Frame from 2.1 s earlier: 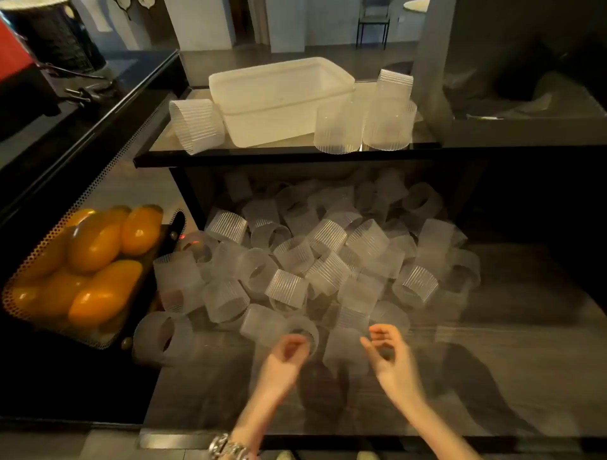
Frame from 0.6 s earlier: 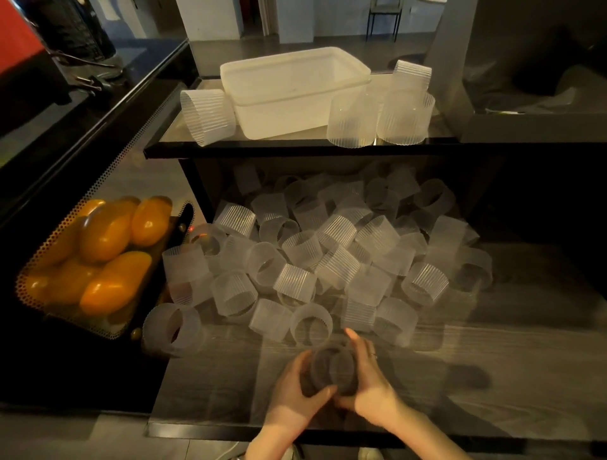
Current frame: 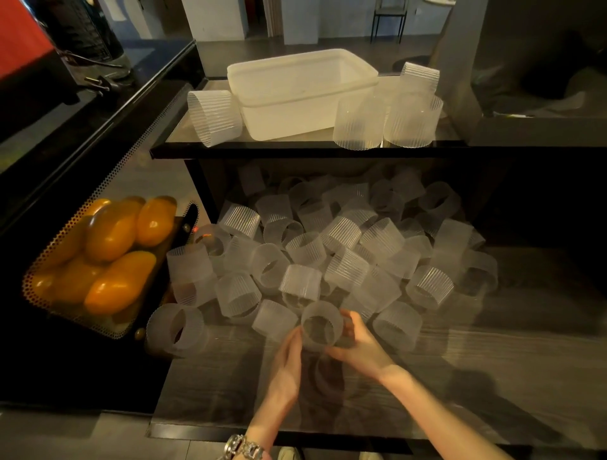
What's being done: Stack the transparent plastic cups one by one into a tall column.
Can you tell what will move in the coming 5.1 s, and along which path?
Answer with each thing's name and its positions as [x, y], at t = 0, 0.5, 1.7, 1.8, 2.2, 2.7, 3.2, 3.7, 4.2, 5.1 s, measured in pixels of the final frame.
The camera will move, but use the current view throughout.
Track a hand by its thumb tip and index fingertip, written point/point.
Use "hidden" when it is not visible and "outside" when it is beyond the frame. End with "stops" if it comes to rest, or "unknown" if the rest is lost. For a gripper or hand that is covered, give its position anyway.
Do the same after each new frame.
clear ribbed plastic cup: [330, 376] [330, 376] [330, 376] [330, 376] [337, 372] [336, 363] [334, 356] [334, 360] stops
clear ribbed plastic cup: [322, 324] [331, 317] [340, 368] [339, 372] [338, 365] [336, 357] [334, 352] [334, 356] stops
clear ribbed plastic cup: [275, 321] [275, 321] [275, 321] [275, 321] [275, 321] [275, 321] [275, 321] [278, 316] [277, 320] [276, 336]
left hand: [299, 330]/[309, 321] [313, 339]/[312, 304] [358, 404]/[322, 348] [356, 404]/[319, 348] [352, 389]/[327, 347] [346, 379]/[318, 338] [296, 355]/[263, 336] [298, 348]/[263, 309] [296, 362]/[266, 315] [275, 371]/[268, 320]
right hand: [318, 349]/[334, 311] [340, 317]/[343, 303] [348, 386]/[350, 339] [346, 389]/[350, 343] [342, 384]/[349, 339] [342, 374]/[346, 339] [319, 341]/[319, 314] [303, 338]/[288, 303] [294, 344]/[271, 307] [294, 337]/[275, 306]

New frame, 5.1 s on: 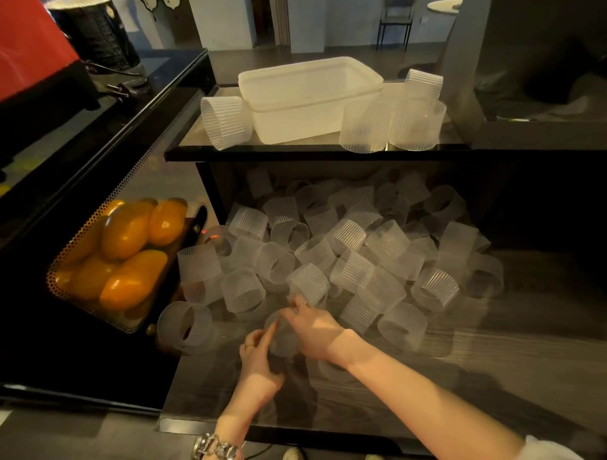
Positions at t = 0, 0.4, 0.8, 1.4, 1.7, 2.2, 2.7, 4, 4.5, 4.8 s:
clear ribbed plastic cup: [283, 334] [283, 337] [293, 327] [346, 347] [341, 355] [342, 351] hidden [342, 358] hidden hidden
clear ribbed plastic cup: [383, 289] [383, 289] [383, 289] [383, 289] [383, 289] [383, 289] [383, 289] [349, 309] [344, 353] [345, 353]
left hand: [281, 370]/[275, 319] [297, 360]/[274, 324] [300, 349]/[279, 310] [350, 374]/[333, 326] [346, 378]/[329, 334] [350, 379]/[330, 331] [369, 337]/[356, 300] [352, 337]/[337, 286] [353, 377]/[334, 335] [355, 379]/[330, 330]
right hand: [300, 336]/[281, 305] [301, 343]/[286, 302] [293, 337]/[294, 294] [343, 372]/[348, 317] [335, 375]/[344, 325] [336, 377]/[351, 320] [381, 320]/[407, 289] [355, 342]/[365, 293] [346, 377]/[358, 342] [350, 372]/[366, 329]

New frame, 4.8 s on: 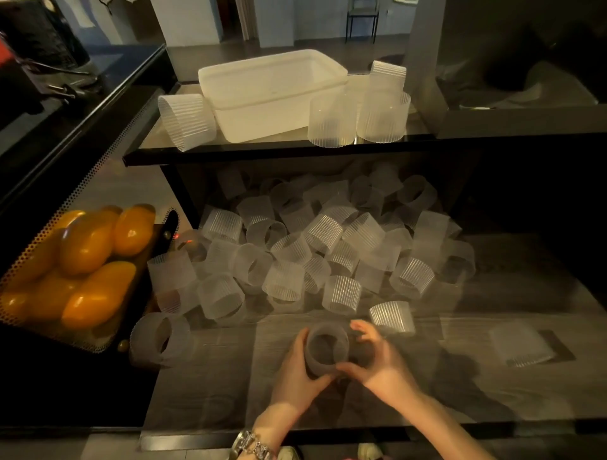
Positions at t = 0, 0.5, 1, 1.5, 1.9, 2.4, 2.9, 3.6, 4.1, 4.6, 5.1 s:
clear ribbed plastic cup: [520, 343] [521, 337] [398, 343] [392, 345] [385, 327] [325, 338] [330, 346] [329, 351] [329, 351] [329, 351] hidden
clear ribbed plastic cup: [392, 317] [392, 317] [392, 317] [392, 317] [392, 317] [392, 317] [392, 317] [362, 299] [344, 309] [340, 298] [326, 335]
left hand: [339, 374]/[312, 327] [339, 367]/[314, 319] [373, 358]/[360, 311] [396, 361]/[368, 309] [390, 350]/[384, 283] [339, 365]/[309, 302] [345, 371]/[316, 312] [346, 310]/[336, 323] [327, 316]/[319, 301] [332, 311]/[323, 289] [337, 363]/[312, 317]
right hand: [334, 367]/[347, 323] [496, 348]/[540, 328] [379, 358]/[411, 322] [394, 379]/[402, 333] [388, 358]/[394, 324] [335, 358]/[339, 318] [341, 368]/[345, 328] [348, 305]/[366, 286] [339, 331]/[348, 293] [339, 319]/[349, 284] [328, 360]/[333, 311]

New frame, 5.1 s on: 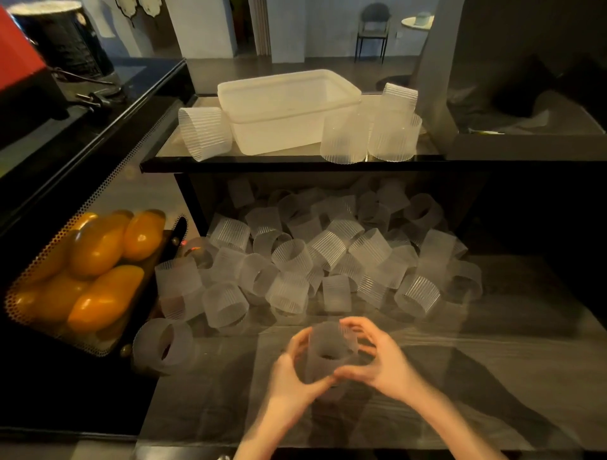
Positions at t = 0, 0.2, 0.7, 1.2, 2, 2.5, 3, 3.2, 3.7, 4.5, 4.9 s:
clear ribbed plastic cup: [332, 350] [330, 364] [346, 353] [346, 355] [346, 355] [346, 355] hidden hidden hidden hidden hidden
clear ribbed plastic cup: [337, 293] [337, 293] [337, 293] [338, 291] [340, 307] [344, 289] [349, 342] [346, 351] [345, 353] stops
clear ribbed plastic cup: [287, 292] [287, 292] [287, 292] [287, 292] [287, 292] [287, 292] [287, 292] [287, 292] [287, 292] [292, 289] [339, 306]
left hand: [341, 379]/[317, 331] [337, 392]/[317, 346] [363, 382]/[336, 334] [329, 305]/[333, 306] [332, 329]/[322, 306] [343, 313]/[327, 280] [358, 377]/[334, 331] [359, 385]/[334, 341] [360, 390]/[330, 332] [301, 300]/[272, 272] [324, 326]/[323, 305]
right hand: [331, 376]/[338, 325] [328, 396]/[337, 342] [345, 382]/[354, 330] [344, 305]/[330, 272] [345, 328]/[348, 301] [347, 312]/[361, 283] [351, 372]/[361, 325] [345, 377]/[356, 335] [346, 365]/[354, 333] [303, 293]/[315, 283] [352, 328]/[348, 294]

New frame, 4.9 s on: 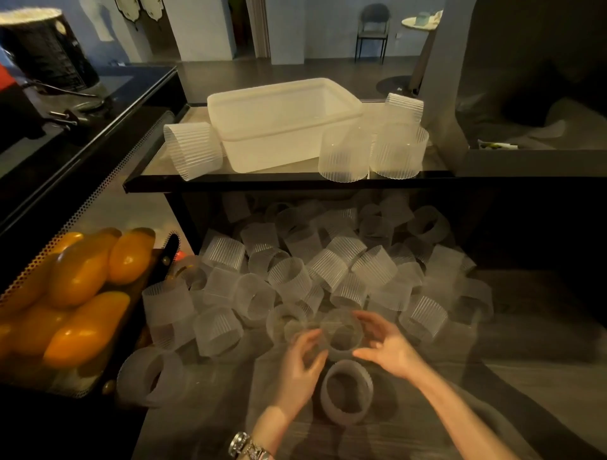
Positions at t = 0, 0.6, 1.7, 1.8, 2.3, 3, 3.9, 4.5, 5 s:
clear ribbed plastic cup: [340, 331] [342, 337] [340, 360] [340, 361] [332, 370] [332, 370] [332, 370] [332, 370] hidden
clear ribbed plastic cup: [287, 323] [287, 323] [287, 323] [287, 323] [287, 323] [294, 330] [294, 342] [313, 329] [334, 359]
left hand: [324, 355]/[323, 331] [337, 354]/[323, 324] [340, 386]/[326, 337] [340, 386]/[329, 337] [302, 394]/[294, 354] [283, 354]/[277, 321] [299, 363]/[276, 331] [319, 353]/[296, 323] [344, 386]/[320, 346]
right hand: [354, 356]/[350, 317] [349, 344]/[352, 318] [349, 389]/[355, 344] [349, 390]/[356, 345] [347, 330]/[341, 333] [316, 326]/[313, 321] [311, 324]/[305, 332] [328, 347]/[325, 305] [344, 382]/[347, 333]

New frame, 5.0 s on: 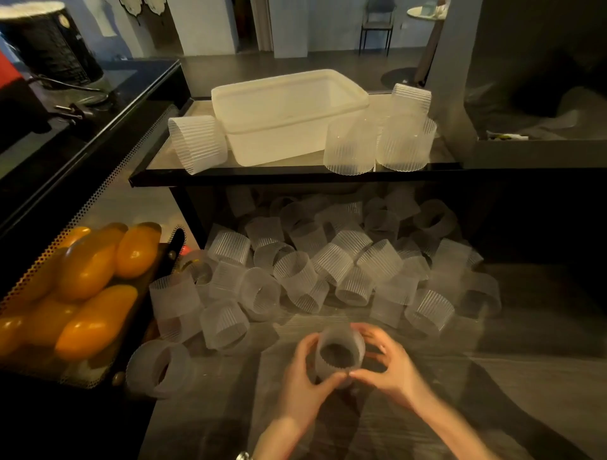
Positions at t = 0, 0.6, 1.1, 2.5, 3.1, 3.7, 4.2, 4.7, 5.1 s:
clear ribbed plastic cup: [333, 263] [333, 263] [340, 264] [340, 344] [339, 351] [339, 351] [339, 351] [339, 351] hidden
clear ribbed plastic cup: [295, 272] [295, 272] [295, 272] [295, 272] [295, 272] [297, 273] [313, 267] [337, 304] [341, 331]
left hand: [349, 379]/[325, 339] [334, 311]/[319, 286] [343, 270]/[327, 246] [347, 374]/[326, 334] [335, 339]/[315, 320] [302, 301]/[286, 280] [309, 301]/[296, 261] [339, 329]/[322, 283] [343, 356]/[328, 317]
right hand: [350, 375]/[352, 327] [361, 314]/[360, 293] [345, 275]/[346, 266] [353, 357]/[355, 328] [349, 314]/[348, 305] [302, 278]/[312, 260] [341, 280]/[327, 258] [347, 331]/[351, 282] [347, 355]/[350, 310]

